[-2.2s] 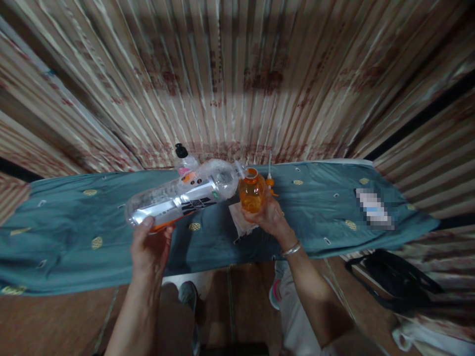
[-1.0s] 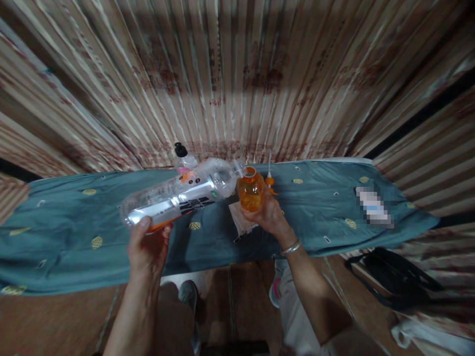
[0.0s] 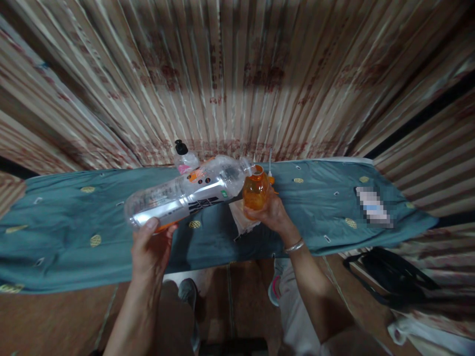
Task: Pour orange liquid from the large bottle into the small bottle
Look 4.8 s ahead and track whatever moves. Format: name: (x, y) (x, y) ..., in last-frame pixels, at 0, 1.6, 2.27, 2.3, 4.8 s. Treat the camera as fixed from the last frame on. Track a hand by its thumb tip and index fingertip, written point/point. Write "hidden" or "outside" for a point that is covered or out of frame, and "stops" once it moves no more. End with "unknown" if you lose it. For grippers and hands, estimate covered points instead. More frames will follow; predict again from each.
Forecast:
large clear bottle with silver label: (186, 193) (198, 196) (197, 197) stops
left hand: (161, 216)/(150, 210) (176, 217)/(165, 203) (175, 218)/(163, 200) (174, 218)/(163, 201) (172, 221)/(164, 204)
right hand: (244, 206)/(251, 185) (245, 206)/(257, 178) (252, 202)/(261, 173) stops

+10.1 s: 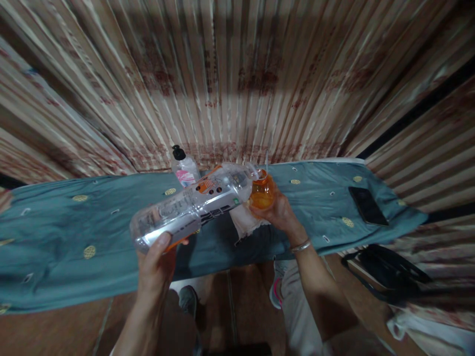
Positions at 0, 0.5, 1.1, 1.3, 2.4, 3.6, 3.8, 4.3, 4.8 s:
left hand: (173, 230)/(161, 214) (173, 230)/(156, 205) (174, 230)/(154, 202) (175, 231)/(157, 205) (174, 229)/(155, 205) (175, 229)/(154, 203) (174, 230)/(154, 204) (174, 231)/(153, 203) (173, 231)/(156, 210)

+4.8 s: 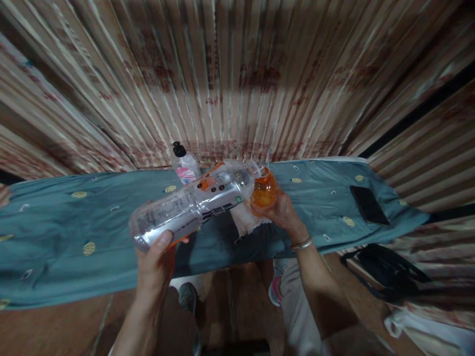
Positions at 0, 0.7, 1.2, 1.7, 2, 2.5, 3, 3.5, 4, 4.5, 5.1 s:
large clear bottle with silver label: (194, 203) (194, 202) (194, 202) (195, 203) (195, 202) (198, 201) (199, 200) (201, 201) (204, 201) (203, 200) (209, 201)
left hand: (172, 229)/(156, 207) (174, 227)/(157, 203) (174, 228)/(154, 201) (176, 227)/(158, 201) (177, 226)/(160, 204) (178, 226)/(164, 203) (180, 225)/(168, 204) (181, 225)/(169, 202) (182, 226)/(172, 205) (183, 225)/(171, 202) (184, 225)/(169, 199)

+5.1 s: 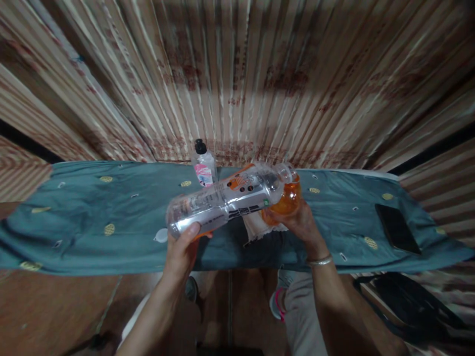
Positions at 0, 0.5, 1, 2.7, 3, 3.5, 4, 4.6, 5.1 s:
left hand: (202, 221)/(187, 193) (198, 219)/(189, 196) (199, 217)/(192, 196) (185, 222)/(183, 201) (183, 219)/(182, 199) (184, 221)/(181, 200) (184, 218)/(180, 197) (185, 218)/(177, 195) (189, 217)/(182, 197)

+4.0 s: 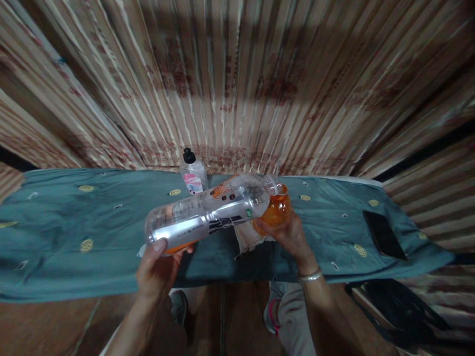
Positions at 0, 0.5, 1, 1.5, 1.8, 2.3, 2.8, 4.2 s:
left hand: (169, 236)/(166, 211) (170, 235)/(163, 209) (174, 234)/(168, 210) (171, 231)/(167, 211) (166, 235)/(164, 213) (162, 236)/(157, 215) (163, 236)/(157, 214) (170, 229)/(169, 215)

